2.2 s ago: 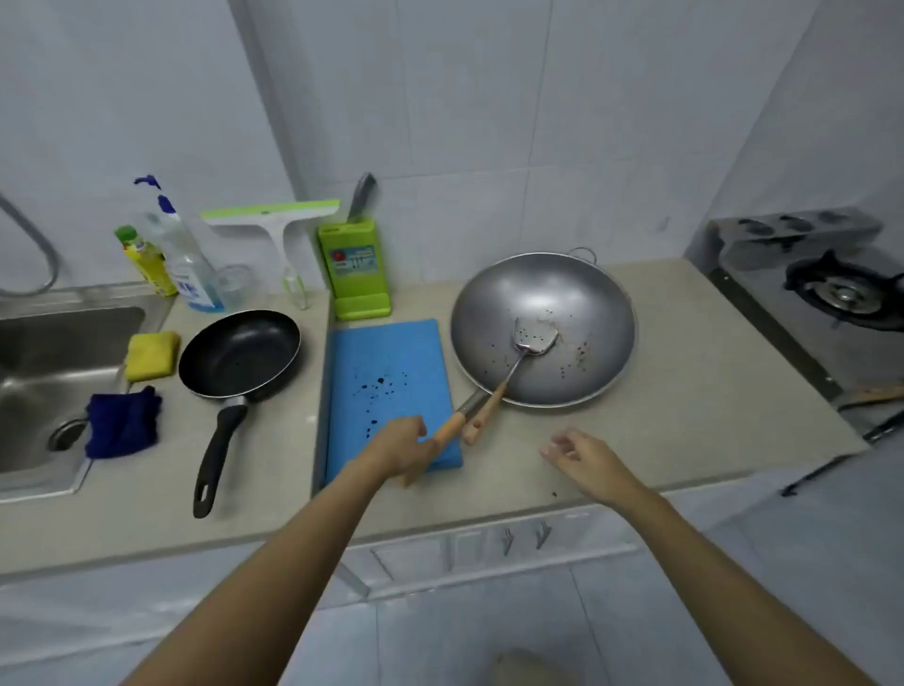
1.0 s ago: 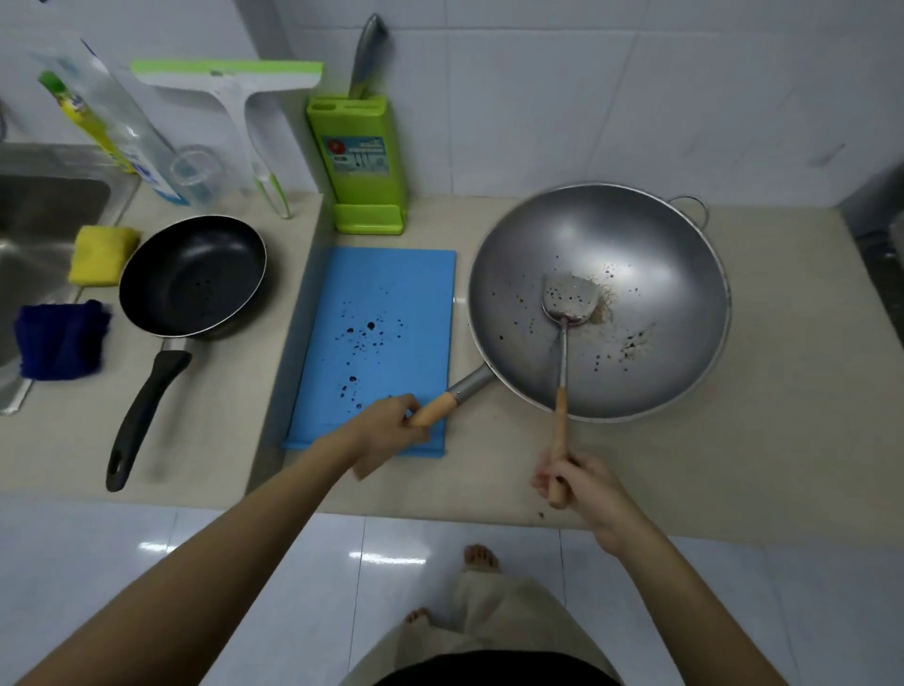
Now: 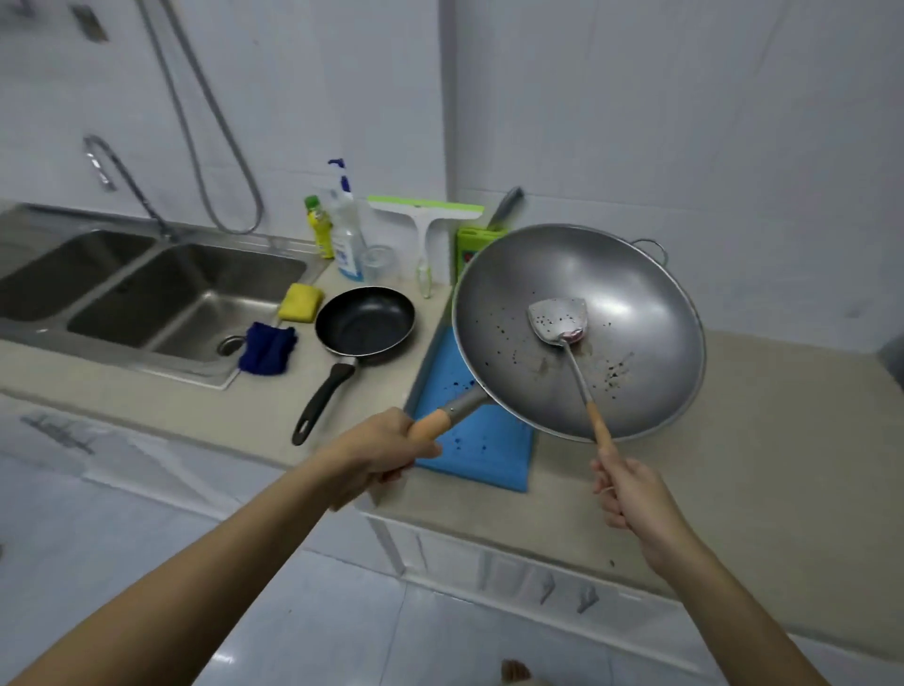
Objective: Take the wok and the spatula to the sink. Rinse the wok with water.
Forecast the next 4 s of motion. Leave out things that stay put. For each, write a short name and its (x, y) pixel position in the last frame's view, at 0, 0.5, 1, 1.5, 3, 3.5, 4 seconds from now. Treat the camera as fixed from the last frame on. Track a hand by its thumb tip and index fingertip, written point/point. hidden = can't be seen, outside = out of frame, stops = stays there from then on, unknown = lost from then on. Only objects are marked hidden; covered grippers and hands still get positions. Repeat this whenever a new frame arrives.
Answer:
steel wok with wooden handle: (578, 332) (195, 364) outside outside (65, 241) (76, 249) (131, 265)
metal spatula with wooden handle: (582, 385) (274, 413) (127, 337) (138, 282) (208, 322) (208, 331) hidden
left hand: (438, 450)/(419, 460) (107, 548)/(90, 572) outside outside outside (11, 343)/outside (33, 344)/(9, 350)
right hand: (603, 448)/(591, 466) (313, 439)/(328, 475) (181, 364)/(190, 391) (174, 314)/(176, 336) (223, 347)/(228, 355) (223, 341)/(237, 350) (201, 314)/(189, 323)

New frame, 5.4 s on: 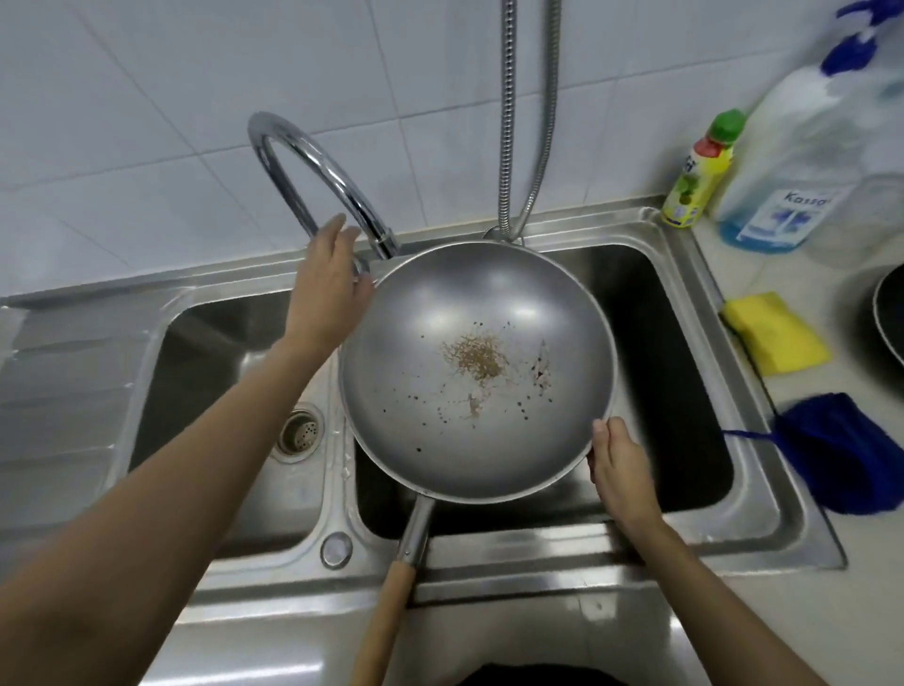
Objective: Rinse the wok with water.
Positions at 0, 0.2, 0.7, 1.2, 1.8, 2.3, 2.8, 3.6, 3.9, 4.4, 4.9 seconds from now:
chrome faucet lever: hidden (360, 245) (347, 271) (348, 273) (348, 278) (348, 278) (348, 278) (344, 273) (345, 254) stops
left hand: (359, 273)/(349, 243) (355, 267)/(352, 249) (330, 283)/(339, 273) (339, 300)/(340, 264) (336, 313)/(343, 283) (340, 325)/(345, 293) (342, 328)/(346, 298) (330, 262)/(331, 264) (336, 233)/(334, 237) (397, 420)/(396, 409) (402, 570)/(376, 580)

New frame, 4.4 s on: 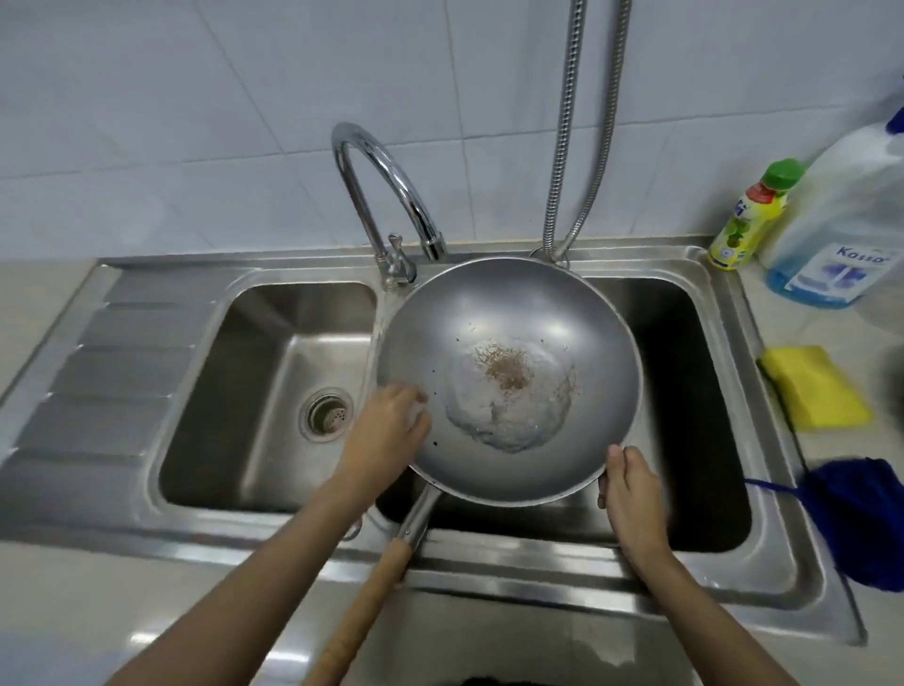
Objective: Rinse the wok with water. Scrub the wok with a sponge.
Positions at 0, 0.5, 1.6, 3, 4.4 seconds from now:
yellow sponge: (815, 386) (815, 386) (771, 374) (434, 445) (485, 344)
left hand: (421, 412)/(421, 402) (404, 553)/(378, 559) unknown
right hand: (613, 448)/(605, 477) (610, 451)/(604, 476) (752, 392)/(772, 356) (429, 455)/(418, 423) (504, 348)/(487, 337)

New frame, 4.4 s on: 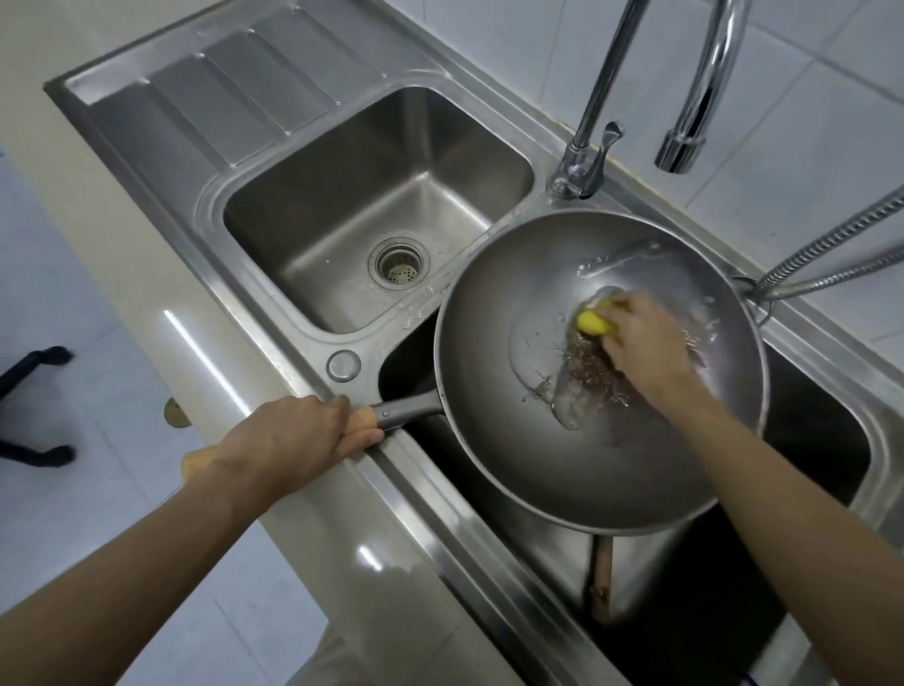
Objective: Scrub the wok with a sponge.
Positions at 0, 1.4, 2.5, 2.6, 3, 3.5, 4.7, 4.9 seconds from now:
yellow sponge: (597, 321) (571, 426) (616, 345) (580, 351) (549, 432) (530, 301) (514, 405) (617, 398)
right hand: (609, 341)/(603, 317) (580, 436)/(560, 411) (623, 358)/(621, 339) (579, 353)/(581, 333) (546, 437)/(537, 408) (530, 299)/(536, 283) (507, 422)/(513, 395) (616, 419)/(624, 390)

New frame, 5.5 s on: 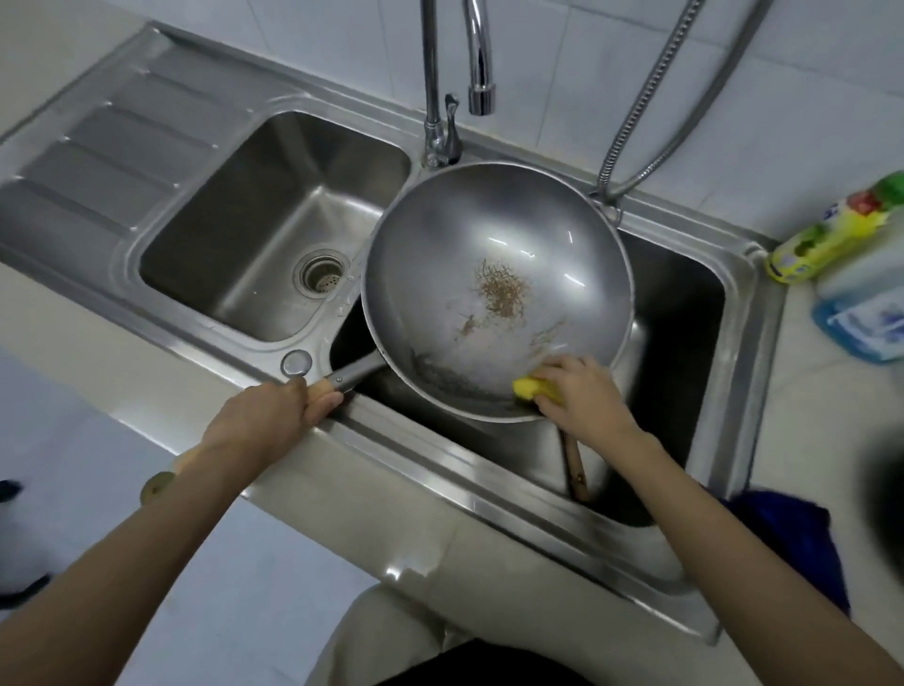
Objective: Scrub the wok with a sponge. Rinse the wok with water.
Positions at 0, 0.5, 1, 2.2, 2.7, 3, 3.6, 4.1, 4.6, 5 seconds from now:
steel wok with wooden handle: (497, 291) (490, 292) (497, 289) (493, 242) (509, 282) (511, 297) (496, 252) (498, 268) (519, 301) (514, 296)
yellow sponge: (534, 388) (771, 378) (783, 399) stops
left hand: (337, 391)/(296, 395) (336, 389)/(298, 398) (340, 388)/(294, 391) (343, 402)/(308, 415) (377, 428)/(345, 439) (380, 443)/(353, 469) (379, 437)/(355, 461) (382, 437)/(352, 465) (382, 427)/(355, 435) (385, 421)/(366, 436)
right hand: (538, 400)/(534, 373) (762, 385)/(787, 372) (517, 422)/(526, 444) (467, 384)/(461, 390) (535, 414)/(527, 415) (551, 417)/(543, 420) (497, 393)/(485, 405) (517, 405)/(508, 414) (574, 419)/(573, 448) (431, 209)/(452, 170)

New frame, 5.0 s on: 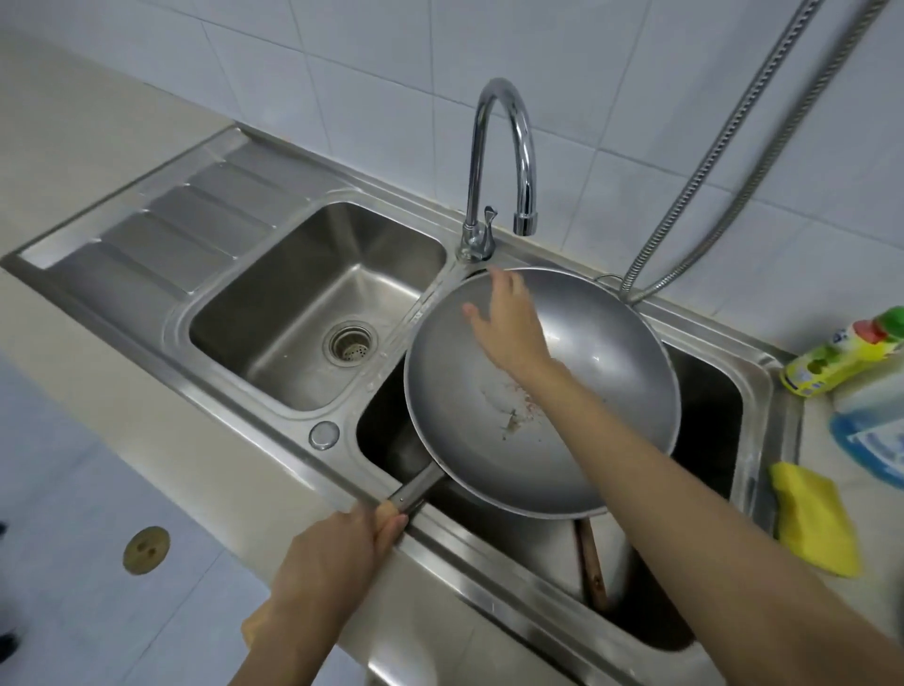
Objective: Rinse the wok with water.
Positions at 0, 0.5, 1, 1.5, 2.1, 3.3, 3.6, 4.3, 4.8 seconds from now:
steel wok with wooden handle: (542, 392) (530, 376) (540, 379) (546, 390) (548, 393) (547, 383) (548, 381) (551, 388) (540, 382)
chrome faucet lever: (487, 229) (470, 229) (476, 251) (476, 251) (476, 251) (473, 233) (491, 228) (496, 236) (496, 236)
left hand: (410, 507)/(388, 519) (385, 509)/(382, 494) (411, 496)/(381, 507) (405, 505)/(371, 527) (407, 506)/(369, 529) (406, 507)/(380, 512) (399, 512)/(381, 506) (405, 502)/(371, 531) (408, 507)/(371, 533)
right hand: (469, 304)/(490, 272) (477, 223)/(470, 223) (434, 374)/(437, 360) (598, 518)/(580, 541) (592, 510)/(575, 530) (461, 237)/(459, 231) (485, 218)/(487, 217) (584, 531)/(575, 556) (569, 506)/(555, 513)

